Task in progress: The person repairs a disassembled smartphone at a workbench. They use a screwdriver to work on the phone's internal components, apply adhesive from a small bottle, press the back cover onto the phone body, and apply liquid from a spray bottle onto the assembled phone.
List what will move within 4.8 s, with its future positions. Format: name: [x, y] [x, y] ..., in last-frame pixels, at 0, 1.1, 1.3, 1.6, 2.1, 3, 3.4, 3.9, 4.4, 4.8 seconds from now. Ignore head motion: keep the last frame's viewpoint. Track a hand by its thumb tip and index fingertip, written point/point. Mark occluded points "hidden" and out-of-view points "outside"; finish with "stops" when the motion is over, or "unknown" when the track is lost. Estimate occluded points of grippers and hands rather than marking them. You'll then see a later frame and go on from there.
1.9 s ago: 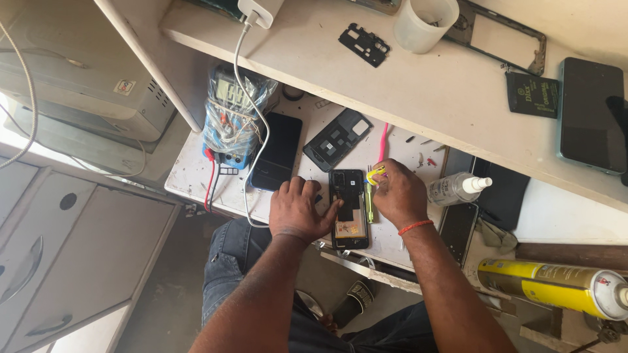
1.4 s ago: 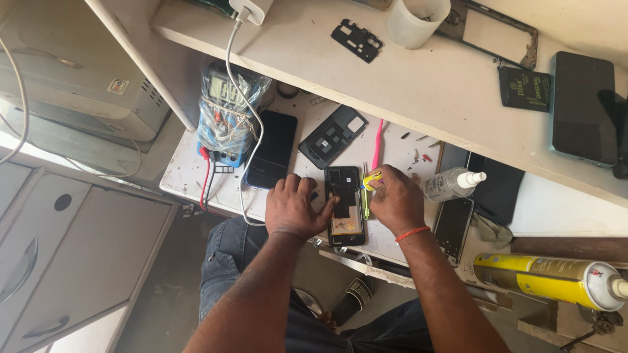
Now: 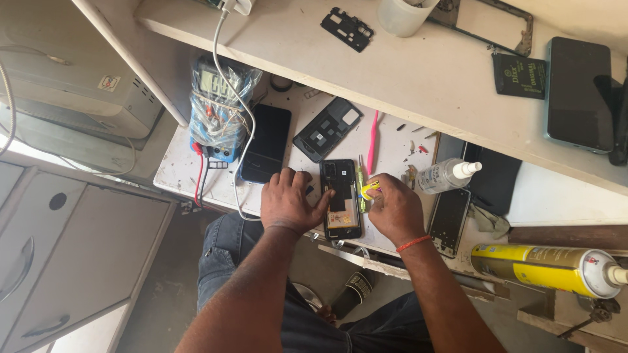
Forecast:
yellow glue tube: [370, 190] [371, 205] [372, 207] [372, 215] [374, 226] [367, 231] [361, 232] [351, 232] [345, 233] [342, 233]
right hand: [378, 195]/[372, 183] [380, 212]/[373, 199] [380, 215]/[374, 202] [381, 221]/[374, 209] [379, 229]/[377, 219] [372, 234]/[370, 224] [367, 236]/[363, 225] [360, 236]/[352, 225] [354, 236]/[345, 225] [348, 234]/[342, 226]

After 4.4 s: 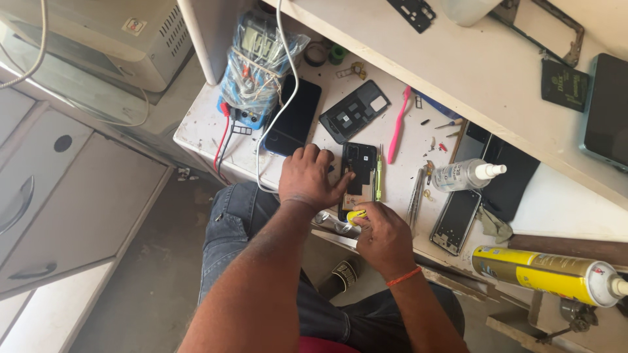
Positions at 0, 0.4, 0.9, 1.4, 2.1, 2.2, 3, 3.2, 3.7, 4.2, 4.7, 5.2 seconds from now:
yellow glue tube: [356, 217] [353, 216] [350, 210] [350, 206] [352, 198] [353, 197] [351, 192] [350, 188] [353, 177] [351, 175] [349, 177] [351, 165]
left hand: [351, 176]/[328, 163] [351, 177]/[330, 163] [352, 178]/[331, 162] [353, 179]/[331, 164] [341, 170]/[332, 164] stops
right hand: [365, 221]/[358, 208] [359, 218]/[356, 209] [355, 210]/[352, 202] [355, 207]/[351, 199] [362, 201]/[354, 190] [358, 198]/[354, 190] [360, 194]/[353, 184] [359, 190]/[352, 181] [357, 178]/[354, 170] [358, 178]/[352, 168] [360, 181]/[352, 170] [359, 169]/[353, 159]

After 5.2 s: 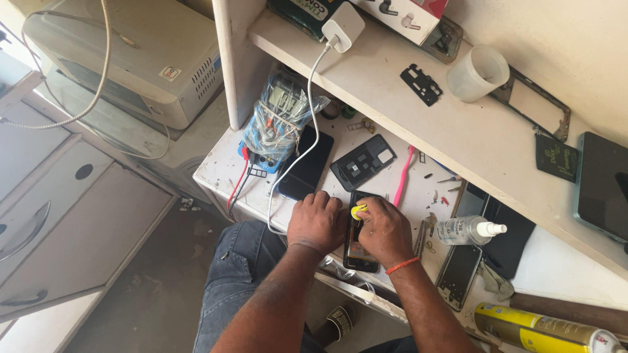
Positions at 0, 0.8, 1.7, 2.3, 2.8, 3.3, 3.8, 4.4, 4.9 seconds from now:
yellow glue tube: [359, 211] [361, 197] [365, 187] [368, 184] [376, 187] [422, 201] [418, 255] [452, 275] [455, 285]
left hand: [345, 214]/[337, 210] [343, 215]/[336, 211] [342, 214]/[336, 211] [344, 214]/[335, 212] [343, 213]/[335, 210] [336, 225]/[333, 208] [342, 198]/[347, 190] [409, 277]/[415, 263] [415, 286]/[423, 270]
right hand: [367, 215]/[362, 205] [367, 198]/[364, 190] [370, 188]/[368, 180] [372, 186]/[370, 178] [382, 191]/[379, 181] [417, 202]/[418, 194] [429, 251]/[424, 251] [468, 278]/[452, 262] [474, 287]/[458, 274]

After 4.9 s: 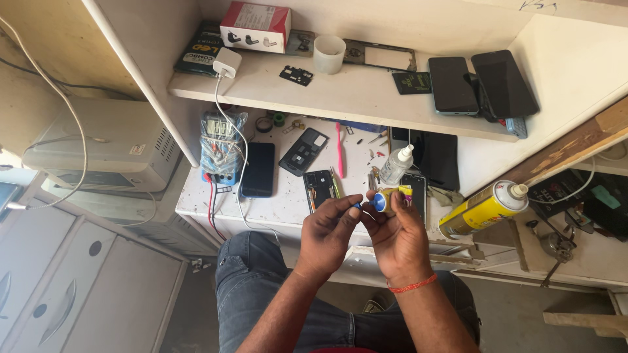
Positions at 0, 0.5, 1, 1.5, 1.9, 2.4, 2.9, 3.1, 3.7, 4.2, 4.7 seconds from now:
yellow glue tube: [389, 200] [387, 199] [389, 198] [389, 200] [380, 205] [379, 215] [362, 221] [366, 222] [352, 235] [363, 220] [366, 175]
small blue glue cap: [357, 205] [357, 205] [356, 206] [354, 210] [357, 217] [356, 219] hidden hidden hidden hidden hidden
left hand: [357, 212]/[361, 200] [357, 212]/[361, 201] [357, 212]/[360, 201] [356, 213]/[359, 205] [354, 212]/[359, 229] [348, 213]/[349, 228] [341, 221]/[342, 218] [337, 219]/[339, 216] [331, 226]/[335, 223] [300, 218]/[299, 212] [295, 201]/[290, 193]
right hand: [400, 195]/[388, 192] [400, 194]/[386, 190] [398, 195]/[389, 190] [394, 197]/[389, 192] [384, 206]/[376, 202] [379, 213]/[379, 214] [360, 222]/[361, 222] [363, 221]/[364, 222] [351, 232]/[351, 233] [369, 221]/[370, 222] [366, 208]/[372, 201]

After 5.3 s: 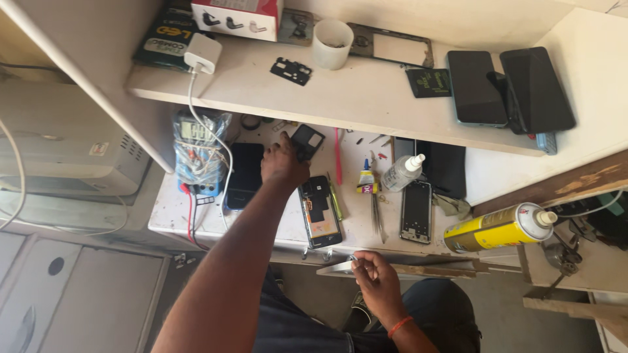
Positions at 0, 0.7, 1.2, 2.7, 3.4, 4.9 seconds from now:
dark phone back cover: [302, 147] [307, 182] [334, 216] [323, 211] [318, 211] [317, 210]
left hand: [309, 166]/[281, 133] [300, 193]/[314, 184] [297, 221]/[288, 209] [295, 187]/[288, 179] [308, 205]/[298, 184] [305, 209]/[302, 188]
right hand: [353, 264]/[355, 256] [348, 257]/[349, 238] [328, 255]/[342, 237] [319, 241]/[348, 223] [310, 247]/[342, 228] [317, 252]/[322, 184]

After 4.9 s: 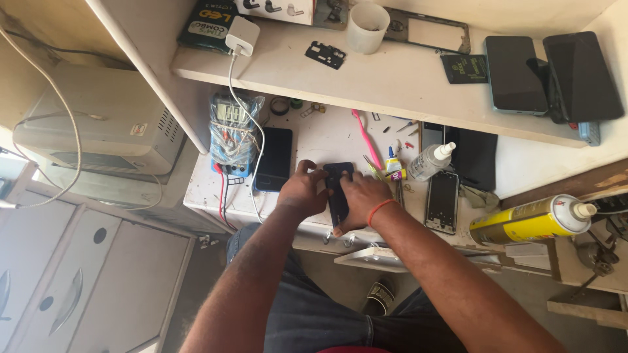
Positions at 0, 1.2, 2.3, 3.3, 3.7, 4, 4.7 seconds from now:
opened smartphone body: [342, 196] [342, 196] [343, 197] [368, 184] [354, 198] [354, 201] [356, 213]
dark phone back cover: [342, 195] [342, 196] [342, 196] [367, 182] hidden hidden hidden
left hand: [330, 194]/[327, 174] [331, 196]/[330, 163] [334, 213]/[326, 164] [336, 179]/[315, 158] [324, 178]/[332, 177] [326, 182]/[330, 181] [333, 188]/[336, 188]
right hand: [340, 237]/[347, 171] [339, 240]/[348, 176] [333, 235]/[337, 181] [375, 200]/[378, 184] [378, 203]/[371, 198] [375, 207]/[371, 207] [365, 206]/[368, 204]

